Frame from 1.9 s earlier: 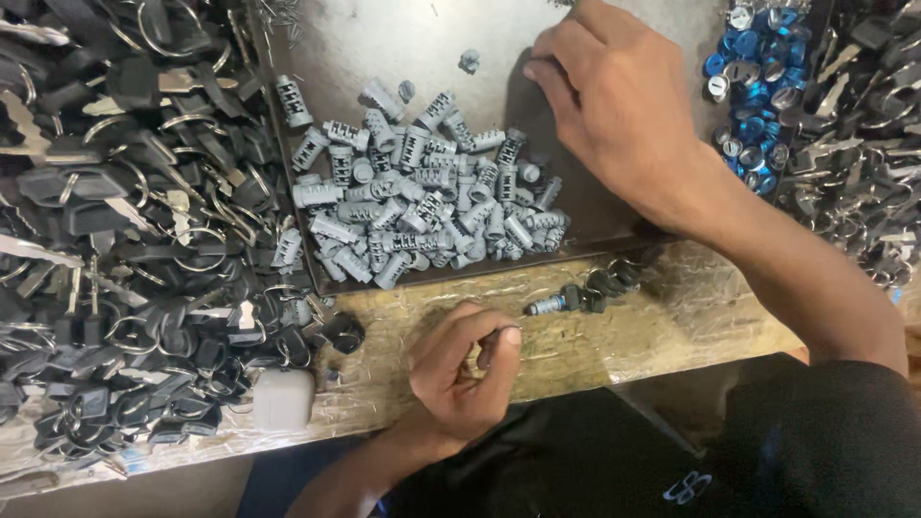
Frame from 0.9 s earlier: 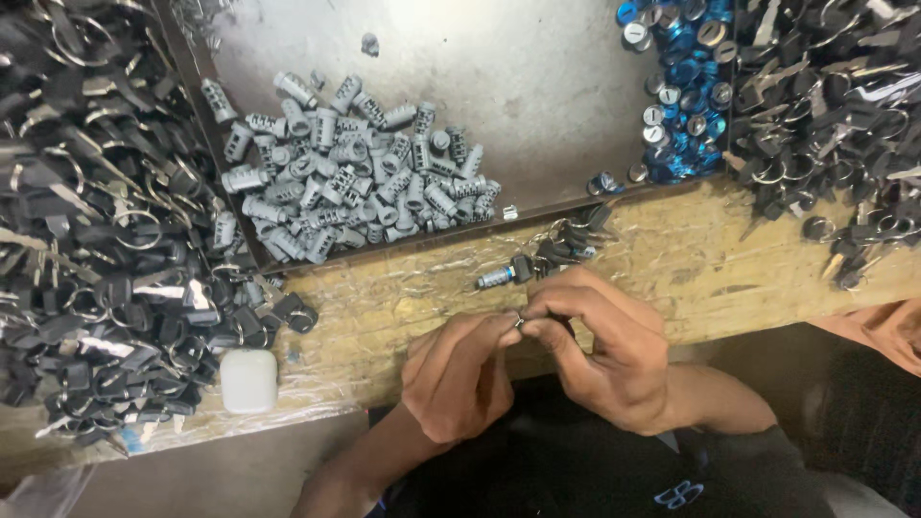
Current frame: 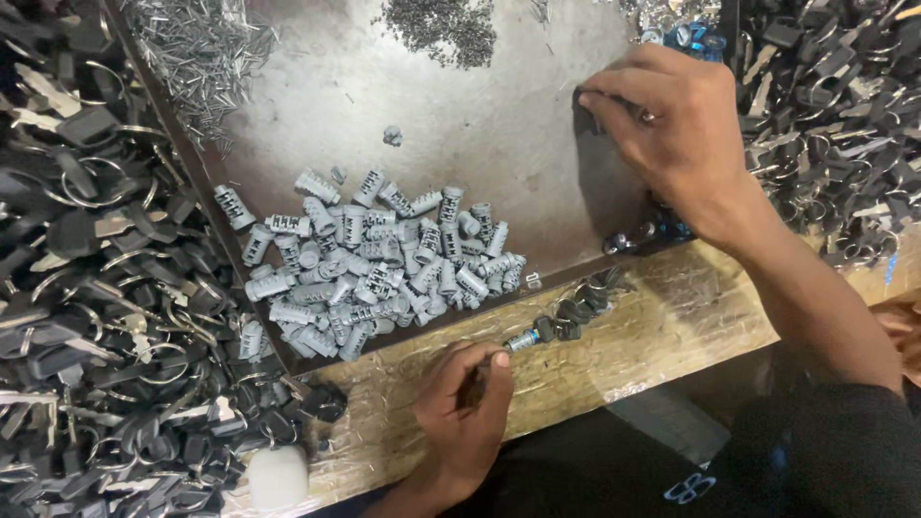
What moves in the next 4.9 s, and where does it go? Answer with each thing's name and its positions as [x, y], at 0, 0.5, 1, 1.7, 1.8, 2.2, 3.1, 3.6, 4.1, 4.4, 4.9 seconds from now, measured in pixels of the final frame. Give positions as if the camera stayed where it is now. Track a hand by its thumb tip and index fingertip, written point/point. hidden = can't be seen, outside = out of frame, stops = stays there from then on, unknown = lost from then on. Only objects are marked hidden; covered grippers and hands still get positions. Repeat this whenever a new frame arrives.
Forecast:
grey lock cylinder: hidden hidden hidden hidden hidden hidden hidden [527, 167] [559, 357] [553, 372] [546, 370]
left hand: [503, 357]/[499, 354] [499, 338]/[498, 337] [484, 320]/[485, 319] [492, 322]/[500, 316] [504, 331]/[516, 325] [532, 362]/[546, 365] [515, 359]/[523, 349] [516, 348]/[520, 346] [530, 359]/[544, 369] [531, 372]/[538, 376] [535, 372]/[530, 365]
right hand: [589, 102]/[585, 83] [584, 113]/[572, 101] [576, 106]/[553, 91] [552, 222]/[562, 212] [547, 320]/[559, 313] [556, 366]/[575, 366] [542, 367]/[536, 350] [533, 191]/[524, 153] [570, 359]/[565, 332] [566, 369]/[563, 351] [574, 378]/[558, 352]

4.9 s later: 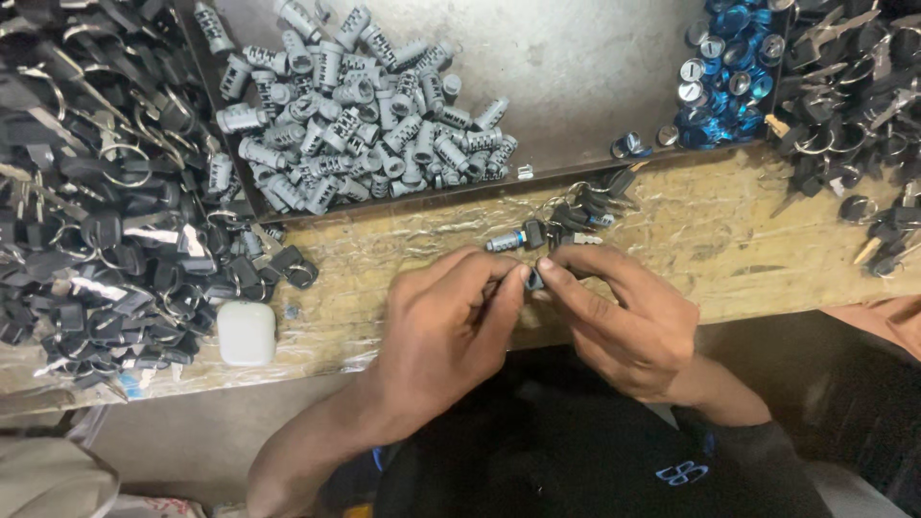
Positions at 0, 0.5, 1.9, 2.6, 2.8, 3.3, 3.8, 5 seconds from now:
bunch of black-headed keys: [578, 214] [578, 214] [578, 214] [578, 214] [578, 214] [578, 214] [593, 269] [585, 217]
grey lock cylinder: [534, 279] [482, 282] [492, 268] [533, 332] [528, 363] [497, 306] [483, 273] [506, 251]
blue lock cap: hidden hidden [582, 68] [538, 330] [527, 323] [501, 305] [491, 272] hidden
left hand: [520, 279]/[517, 269] [474, 284]/[477, 271] [487, 267]/[483, 258] [534, 338]/[525, 330] [527, 358]/[517, 340] [499, 302]/[504, 292] [488, 271]/[494, 261] [521, 282]/[534, 240]
right hand: [567, 300]/[548, 258] [592, 208]/[593, 181] [618, 85]/[618, 36] [552, 350]/[551, 324] [541, 387]/[541, 346] [563, 304]/[552, 293] [627, 281]/[628, 239] outside

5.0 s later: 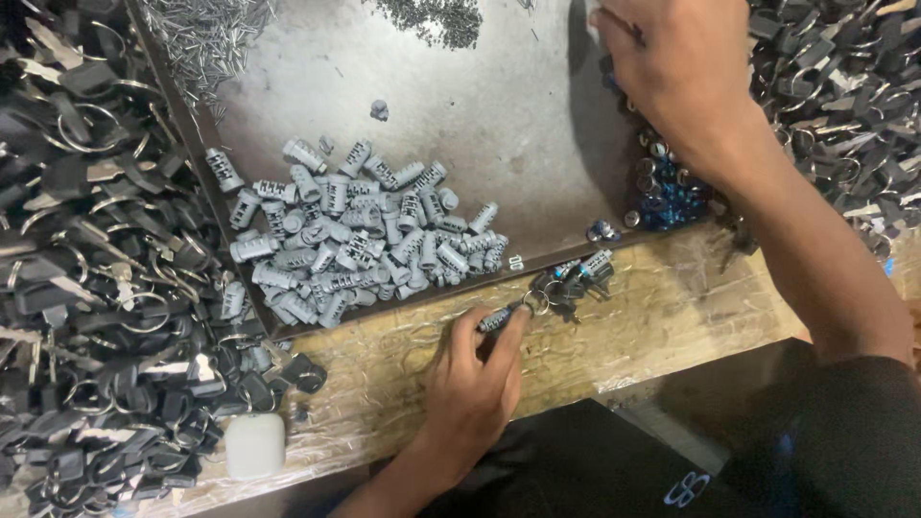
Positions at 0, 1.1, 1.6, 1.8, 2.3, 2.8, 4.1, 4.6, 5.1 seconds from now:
left hand: [510, 347]/[519, 310] [502, 314]/[502, 296] [480, 348]/[486, 340] [455, 335]/[456, 327] [453, 330]/[454, 330] [515, 360]/[508, 355] [511, 340]/[509, 339] [496, 328]/[495, 329] [521, 333]/[535, 329]
right hand: [604, 26]/[610, 26] [617, 161]/[619, 136] [517, 377]/[507, 362] [500, 265]/[490, 250] [478, 125]/[480, 116] [540, 360]/[547, 346] [584, 95]/[553, 66] [552, 49]/[556, 45] [542, 349]/[555, 343]

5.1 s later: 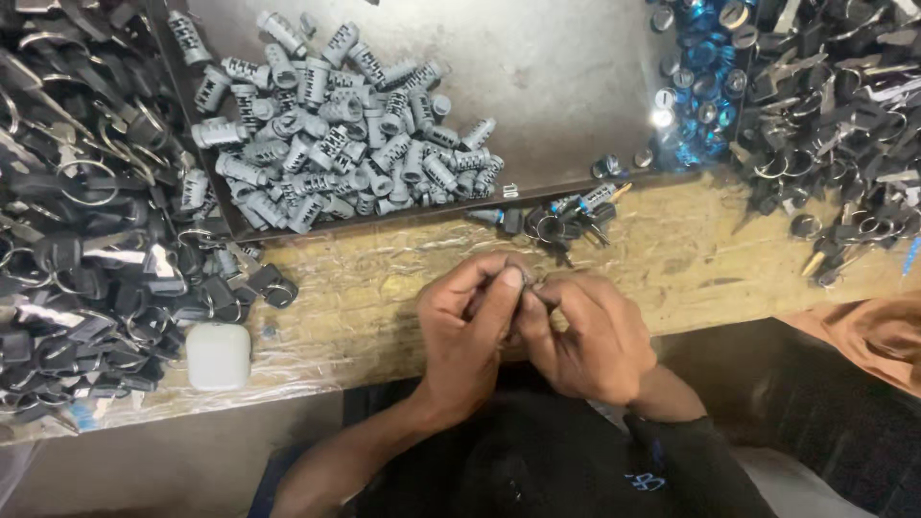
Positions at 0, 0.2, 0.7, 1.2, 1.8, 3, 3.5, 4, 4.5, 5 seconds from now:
grey lock cylinder: hidden hidden hidden [489, 148] [555, 297] [532, 312] [475, 314] [485, 297] [484, 290] [491, 290]
blue lock cap: hidden hidden hidden hidden hidden hidden hidden [637, 62] [559, 62] [590, 99]
left hand: [512, 279]/[527, 276] [506, 294]/[520, 290] [505, 291]/[516, 281] [486, 277]/[492, 278] [524, 281]/[533, 298] [517, 308]/[503, 306] [466, 306]/[464, 296] [470, 295]/[481, 284] [476, 287]/[479, 278] [489, 292]/[484, 271]
right hand: [532, 296]/[546, 289] [518, 303]/[538, 301] [545, 306]/[522, 280] [527, 151]/[512, 121] [567, 301]/[568, 270] [556, 318]/[532, 296] [527, 332]/[516, 295] [640, 72]/[645, 54] [624, 96]/[612, 50] [599, 108]/[601, 103]

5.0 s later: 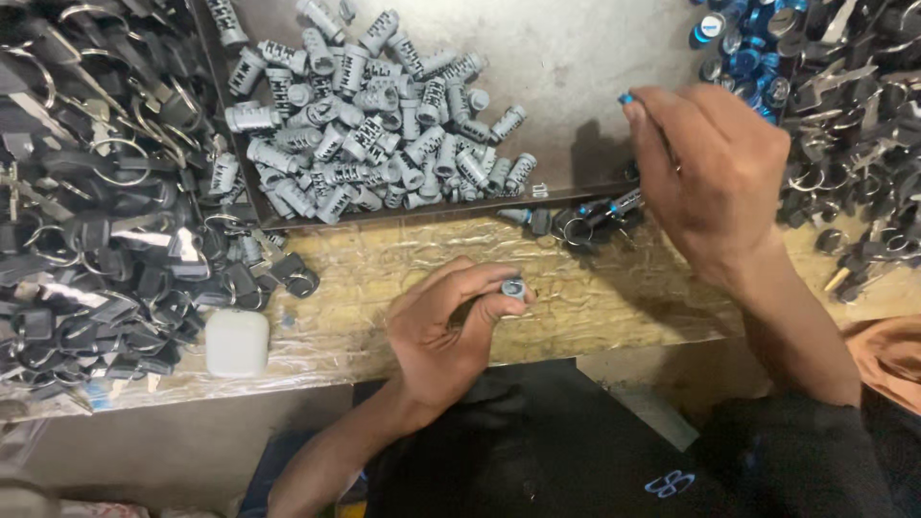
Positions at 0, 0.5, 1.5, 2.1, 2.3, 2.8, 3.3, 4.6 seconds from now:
bunch of black-headed keys: [581, 226] [581, 226] [581, 226] [581, 226] [581, 226] [581, 226] [581, 226] [595, 302]
grey lock cylinder: [512, 289] [533, 312] [531, 306] [515, 282] [514, 288] [527, 284] [547, 367] [493, 298]
blue lock cap: [626, 99] [616, 94] [616, 94] [616, 94] [612, 88] [615, 80] [554, 355] [501, 296]
left hand: [511, 291]/[506, 270] [526, 314]/[528, 287] [517, 312]/[513, 275] [502, 286]/[512, 275] [497, 290]/[509, 282] [511, 284]/[519, 275] [541, 341]/[534, 333] [501, 298]/[501, 282]
right hand: [634, 109]/[638, 103] [564, 282]/[556, 256] [543, 306]/[543, 279] [632, 161]/[633, 123] [617, 114]/[625, 88] [608, 106]/[616, 80] [559, 380]/[557, 336] [569, 293]/[577, 285]

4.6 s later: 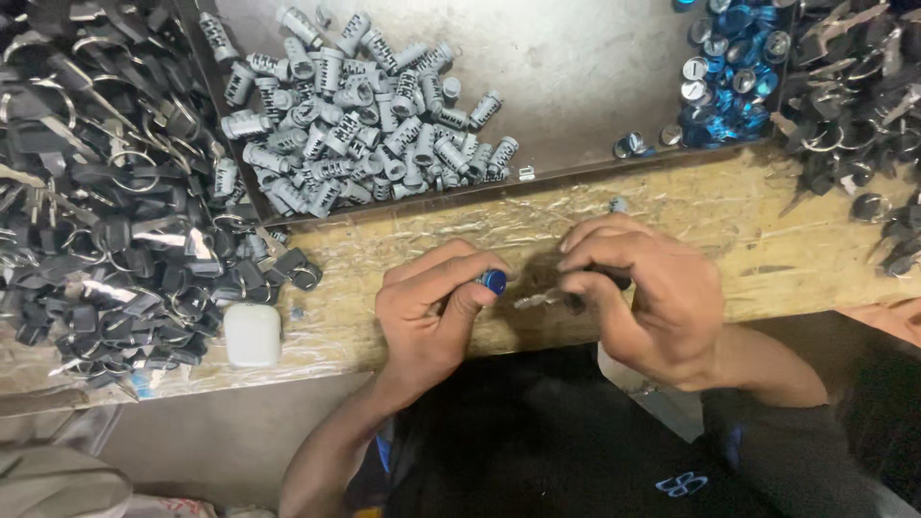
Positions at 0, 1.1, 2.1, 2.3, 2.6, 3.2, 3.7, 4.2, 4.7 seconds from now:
bunch of black-headed keys: [593, 283] [571, 239] stops
grey lock cylinder: [486, 283] [520, 235] [512, 228] stops
blue lock cap: [494, 281] [538, 233] [530, 225] stops
left hand: [499, 284]/[500, 269] [533, 261]/[503, 224] [492, 255]/[487, 251] [490, 259]/[488, 258] [496, 258]/[502, 264] [560, 291]/[552, 280] [538, 275]/[539, 273] [530, 284]/[528, 288] [520, 270]/[522, 274]
right hand: [568, 276]/[575, 267] outside outside outside [582, 86]/[573, 90] [587, 280]/[590, 271] [559, 282]/[577, 257] outside outside

